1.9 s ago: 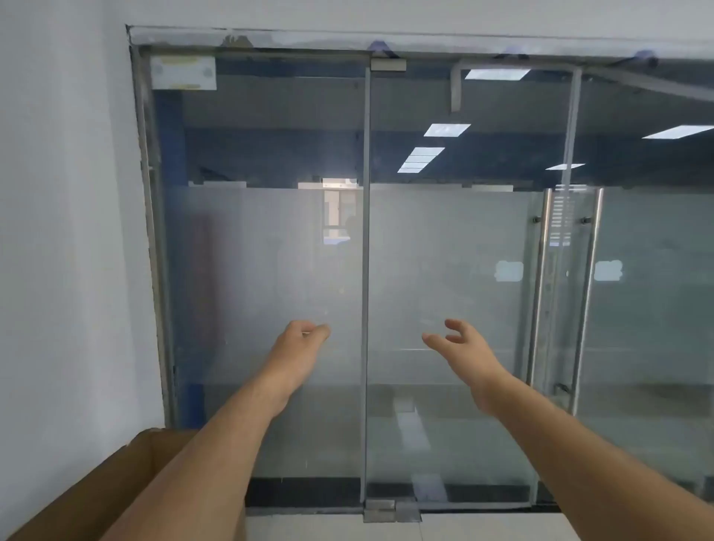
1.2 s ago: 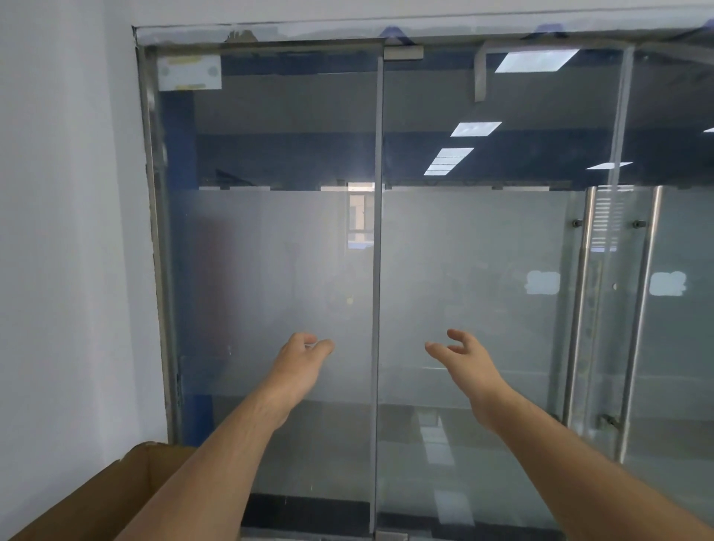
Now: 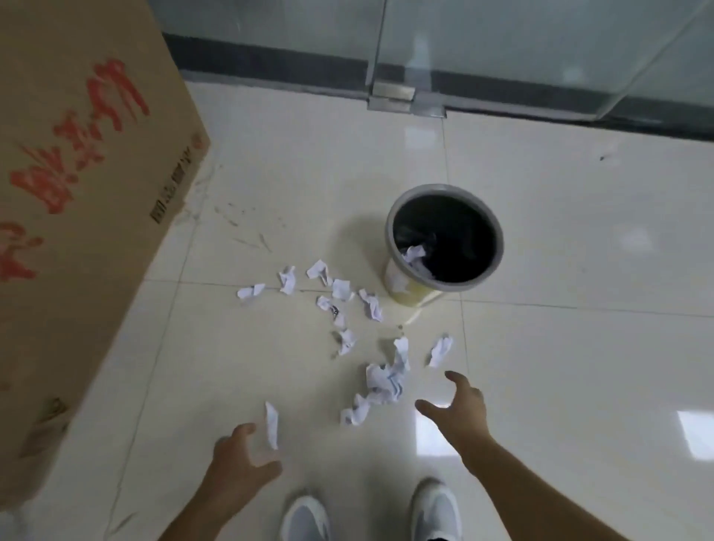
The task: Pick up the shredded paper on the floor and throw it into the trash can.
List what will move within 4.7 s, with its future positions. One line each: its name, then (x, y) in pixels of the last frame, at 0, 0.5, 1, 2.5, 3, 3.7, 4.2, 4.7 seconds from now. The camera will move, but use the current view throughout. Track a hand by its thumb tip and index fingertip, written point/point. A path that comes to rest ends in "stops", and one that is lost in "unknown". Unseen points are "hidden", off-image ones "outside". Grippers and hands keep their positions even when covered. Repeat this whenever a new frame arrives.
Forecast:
bunch of crumpled white paper scraps: (383, 379) (383, 379) (385, 371) (455, 238) (402, 269) hidden hidden hidden
bunch of crumpled white paper scraps: (332, 294) (332, 294) (332, 294) (332, 294) (332, 294) (336, 294) (350, 327) (348, 240)
left hand: (281, 474)/(253, 433) (325, 447)/(315, 392) (368, 404)/(371, 360) (444, 264)/(457, 205) (297, 267)/(281, 237) (300, 316)/(319, 264) (348, 331)/(349, 316) (351, 257)/(347, 240)
right hand: (413, 404)/(445, 376) (393, 399)/(413, 344) (397, 396)/(422, 340) (447, 260)/(471, 216) (343, 280)/(346, 250) (349, 334)/(374, 286) (347, 339)/(350, 324) (352, 260)/(353, 240)

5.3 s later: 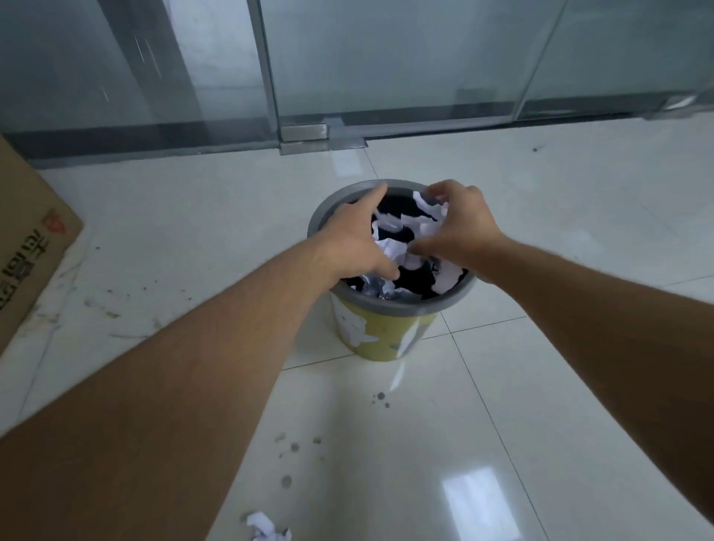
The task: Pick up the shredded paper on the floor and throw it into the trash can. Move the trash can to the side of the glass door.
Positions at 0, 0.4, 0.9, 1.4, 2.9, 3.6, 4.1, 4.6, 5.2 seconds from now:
bunch of crumpled white paper scraps: (402, 236) (374, 294) hidden hidden hidden hidden hidden hidden hidden
single crumpled white paper scrap: (267, 529) (267, 529) outside (283, 240) hidden hidden hidden hidden hidden
left hand: (398, 277)/(384, 187) (296, 358)/(281, 301) outside (294, 259)/(293, 249) (328, 249)/(324, 225) unknown
right hand: (407, 250)/(425, 196) (334, 224)/(348, 195) outside/(320, 486) (282, 271)/(302, 232) (467, 262)/(470, 241) unknown

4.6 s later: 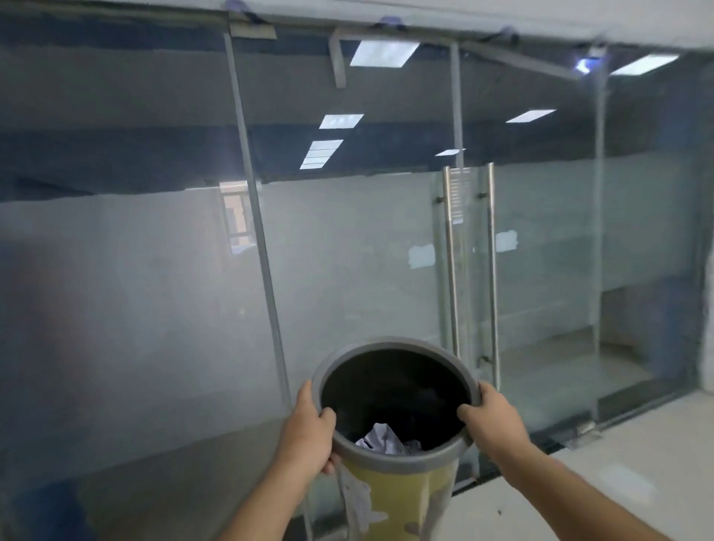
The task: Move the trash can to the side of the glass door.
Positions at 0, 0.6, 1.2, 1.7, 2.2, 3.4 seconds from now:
yellow trash can with gray rim: (396, 429) (636, 401) (598, 356) (579, 324) (606, 310) outside
left hand: (326, 408)/(319, 376) (551, 363)/(533, 335) (540, 333)/(522, 313) (533, 306)/(523, 290) (565, 298)/(550, 284) outside/(534, 538)
right hand: (463, 413)/(459, 396) outside (668, 352)/(656, 337) (632, 323)/(626, 312) (654, 307)/(648, 298) outside

